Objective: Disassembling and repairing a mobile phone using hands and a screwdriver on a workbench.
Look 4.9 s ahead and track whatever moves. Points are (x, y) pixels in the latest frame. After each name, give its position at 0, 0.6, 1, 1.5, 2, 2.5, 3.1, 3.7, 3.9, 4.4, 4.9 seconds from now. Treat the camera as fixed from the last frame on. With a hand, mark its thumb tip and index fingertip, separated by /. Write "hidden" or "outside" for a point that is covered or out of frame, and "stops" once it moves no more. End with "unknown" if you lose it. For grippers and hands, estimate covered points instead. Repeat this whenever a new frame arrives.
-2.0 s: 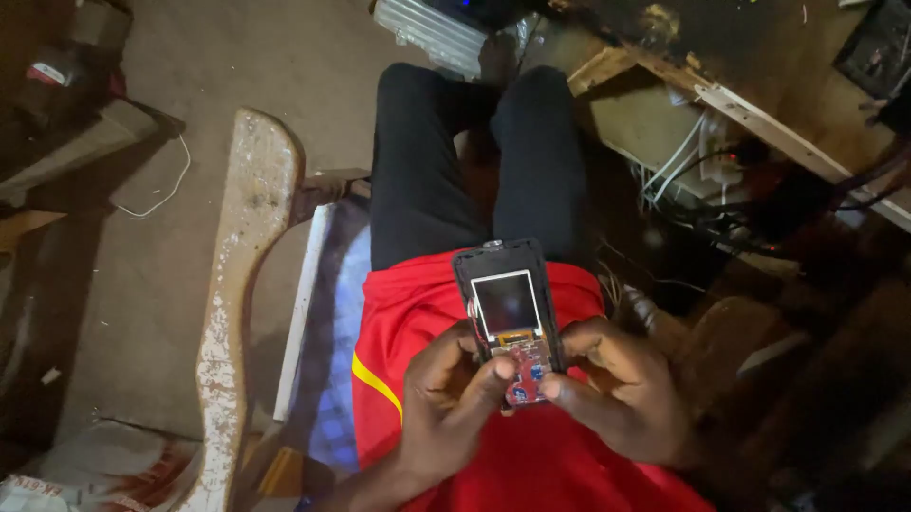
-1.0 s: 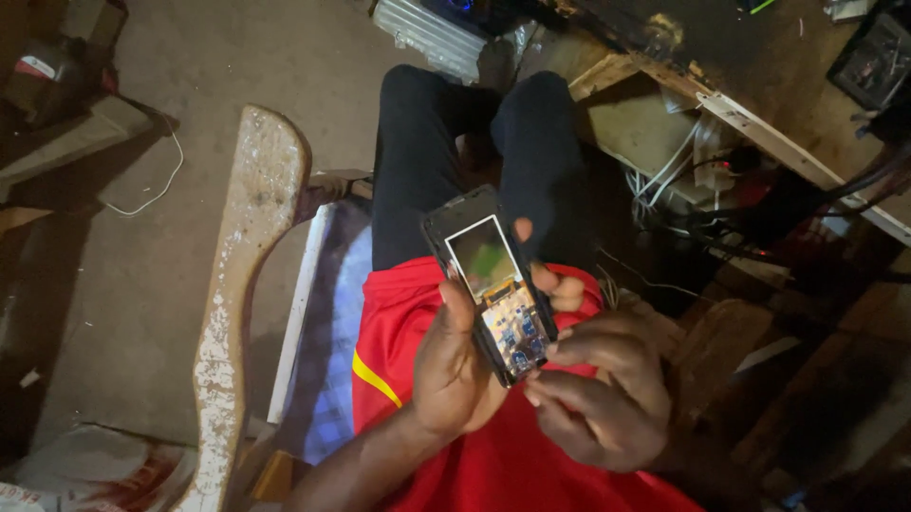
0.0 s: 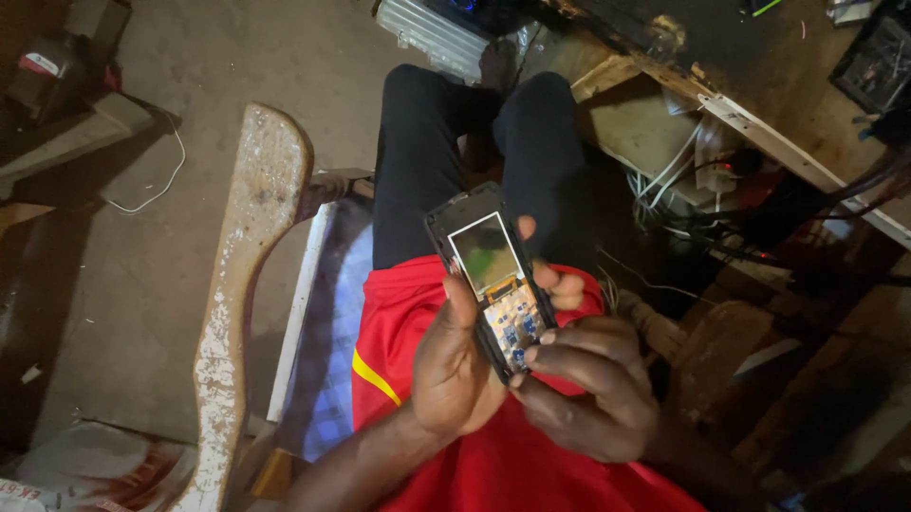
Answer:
phone body with screen and circuit board: (491, 283) (488, 286) (477, 287) (478, 291) (414, 203) (387, 132) (362, 167) (328, 277) (353, 300) (371, 296) (376, 293)
left hand: (449, 285)/(523, 233) (457, 314)/(505, 236) (443, 310)/(495, 231) (451, 330)/(489, 238) (356, 208)/(453, 145) (319, 135)/(441, 58) (298, 178)/(406, 101) (282, 296)/(339, 230) (309, 307)/(366, 252) (324, 305)/(413, 273) (329, 302)/(396, 265)
right hand: (518, 378)/(513, 378) (523, 374)/(530, 364) (531, 375)/(524, 358) (524, 367)/(523, 360) (460, 495)/(395, 465) (440, 450)/(389, 436) (416, 424)/(383, 428) outside outside outside outside

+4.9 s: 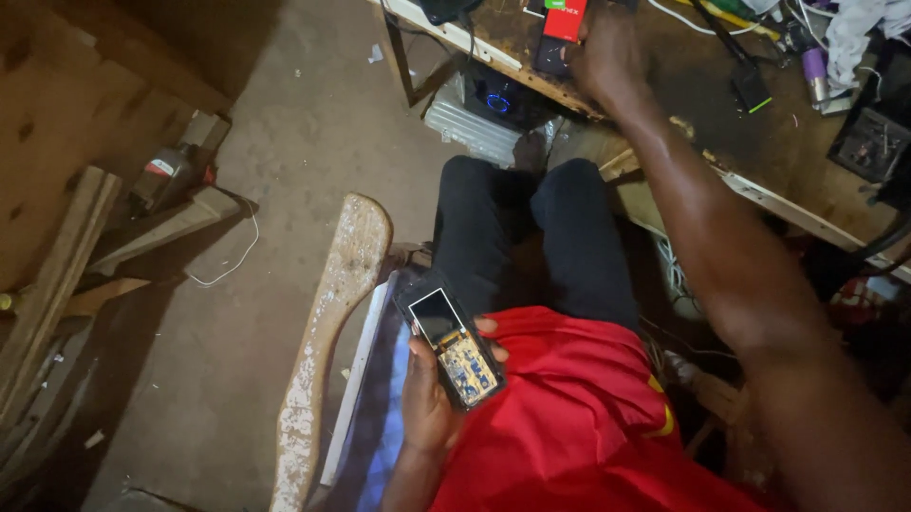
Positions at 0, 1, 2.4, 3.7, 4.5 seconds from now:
phone body with screen and circuit board: (450, 338) (449, 339) (531, 302) (528, 313) (527, 312)
left hand: (414, 345)/(465, 315) (415, 342)/(460, 310) (548, 337)/(526, 276) (565, 347)/(523, 292) (564, 355)/(517, 292)
right hand: (562, 51)/(585, 32) (562, 53)/(572, 55) (579, 332)/(586, 319) (568, 335)/(574, 309) (578, 330)/(566, 317)

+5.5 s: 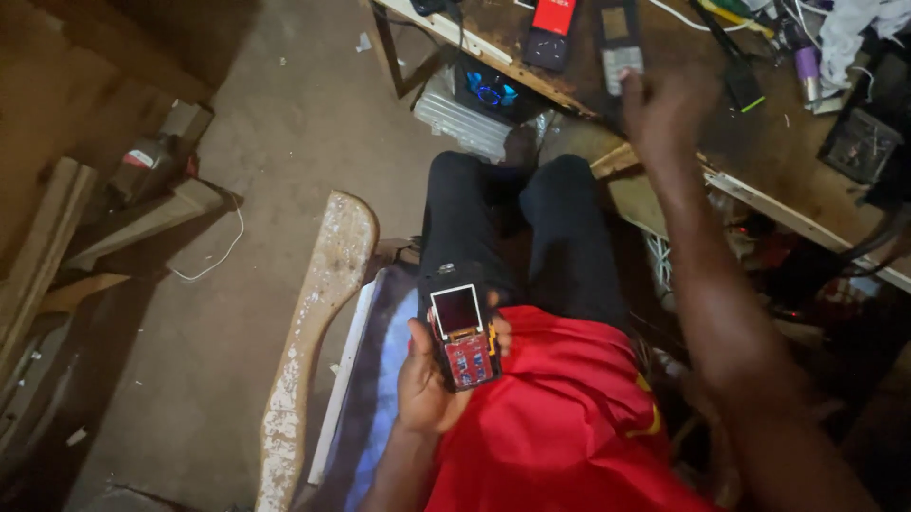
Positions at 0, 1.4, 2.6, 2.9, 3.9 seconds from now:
phone body with screen and circuit board: (461, 326) (502, 317) (543, 363) (544, 363) (527, 335)
black phone front cover with keypad: (619, 46) (534, 311) (565, 369) (571, 366) (572, 339)
left hand: (411, 325)/(492, 301) (498, 347)/(521, 295) (544, 382)/(561, 350) (552, 385)/(570, 355) (536, 386)/(536, 304)
right hand: (628, 70)/(640, 87) (544, 387)/(534, 319) (575, 336)/(547, 310) (582, 330)/(548, 308) (516, 387)/(530, 328)

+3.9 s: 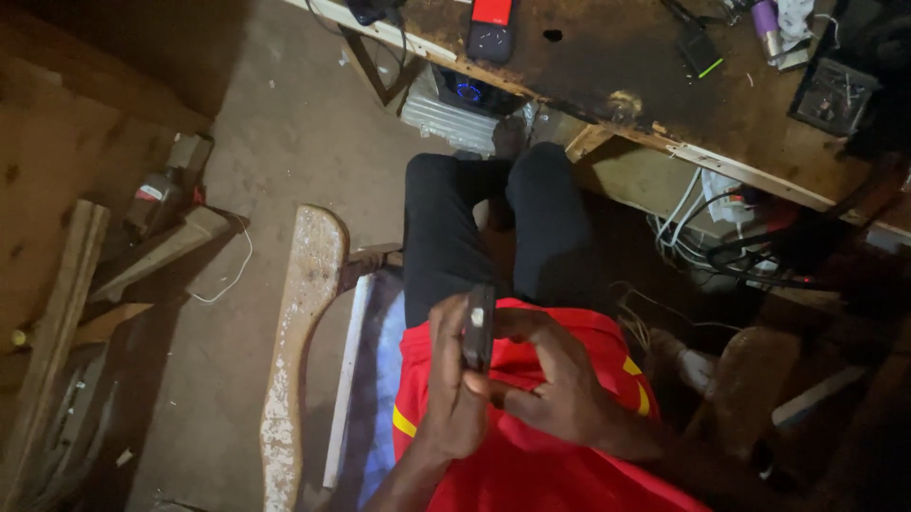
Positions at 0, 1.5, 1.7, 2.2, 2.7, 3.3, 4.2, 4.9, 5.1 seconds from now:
phone body with screen and circuit board: (477, 330) (526, 371) (504, 367) (528, 392) (512, 391) (446, 355) (475, 338) stops
black phone front cover with keypad: (485, 330) (517, 371) (497, 367) (531, 398) (515, 396) (447, 355) (476, 331) (475, 346) (476, 339)
left hand: (470, 378)/(483, 299) (520, 396)/(507, 323) (512, 395)/(498, 325) (533, 421)/(552, 368) (528, 420)/(549, 386) (464, 366)/(484, 349) (416, 330)/(463, 310) (431, 357)/(477, 335) (457, 361)/(482, 331)
right hand: (475, 382)/(487, 323) (507, 425)/(508, 354) (508, 399)/(508, 341) (546, 393)/(516, 372) (542, 383)/(503, 365) (501, 397)/(508, 395) (532, 362)/(523, 337) (486, 380)/(494, 337) (493, 368)/(495, 335)

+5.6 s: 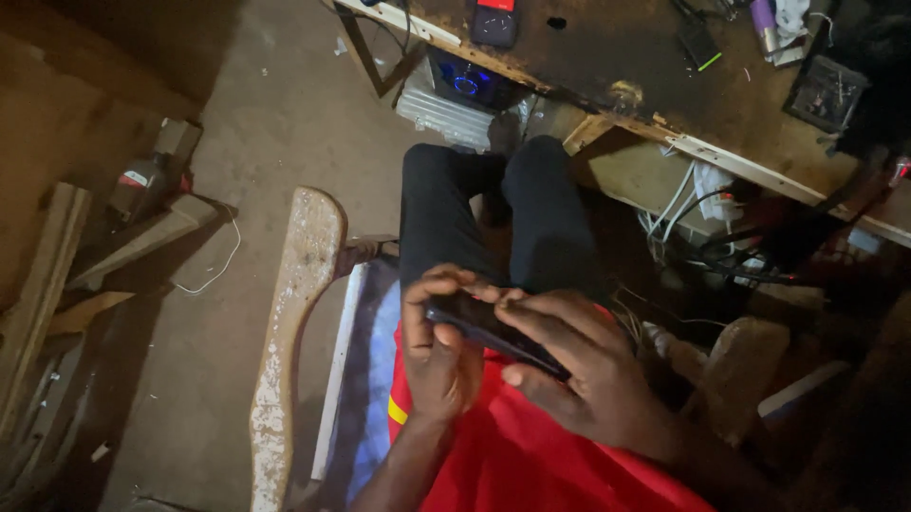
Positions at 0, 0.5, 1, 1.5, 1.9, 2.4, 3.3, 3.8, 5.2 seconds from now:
phone body with screen and circuit board: (494, 336) (469, 303) (471, 297) (481, 302) (475, 294) (477, 303) (485, 314) (487, 307) (505, 332)
black phone front cover with keypad: (497, 330) (474, 297) (475, 293) (485, 298) (481, 291) (482, 300) (494, 312) (494, 305) (528, 321)
left hand: (442, 331)/(455, 292) (490, 323)/(483, 264) (496, 321)/(474, 257) (499, 327)/(480, 260) (510, 313)/(473, 258) (502, 320)/(481, 255) (509, 346)/(509, 262) (531, 364)/(503, 279) (515, 372)/(537, 292)
right hand: (507, 370)/(502, 308) (535, 355)/(514, 321) (540, 349)/(522, 317) (530, 334)/(516, 320) (536, 333)/(511, 317) (522, 370)/(504, 323) (537, 349)/(519, 308) (517, 304)/(492, 265) (523, 313)/(515, 254)

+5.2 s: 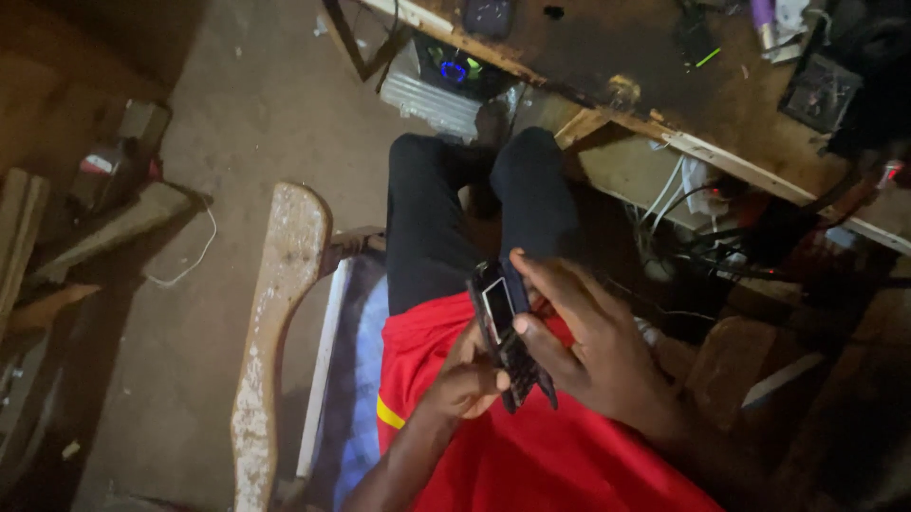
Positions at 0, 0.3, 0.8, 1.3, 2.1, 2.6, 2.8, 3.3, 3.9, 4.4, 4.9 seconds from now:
phone body with screen and circuit board: (501, 334) (507, 340) (503, 343) (505, 343) (499, 349) (500, 351) (480, 331) (467, 320) (461, 312) (521, 358) (536, 344)
black phone front cover with keypad: (528, 327) (538, 339) (520, 341) (518, 340) (509, 349) (509, 351) (485, 328) (471, 317) (463, 309) (527, 359) (541, 346)
left hand: (512, 377)/(533, 292) (513, 388)/(538, 317) (517, 399)/(525, 343) (516, 402)/(529, 338) (515, 397)/(532, 309) (510, 393)/(537, 311) (480, 356)/(495, 261) (479, 361)/(483, 256) (498, 342)/(510, 301) (527, 388)/(542, 364) (542, 381)/(534, 322)
right hand: (523, 319)/(516, 256) (519, 328)/(510, 269) (515, 341)/(493, 290) (515, 335)/(496, 288) (503, 368)/(499, 295) (507, 386)/(494, 307) (540, 372)/(551, 324) (496, 396)/(501, 333) (499, 384)/(495, 348) (541, 346)/(511, 335) (562, 322)/(527, 307)

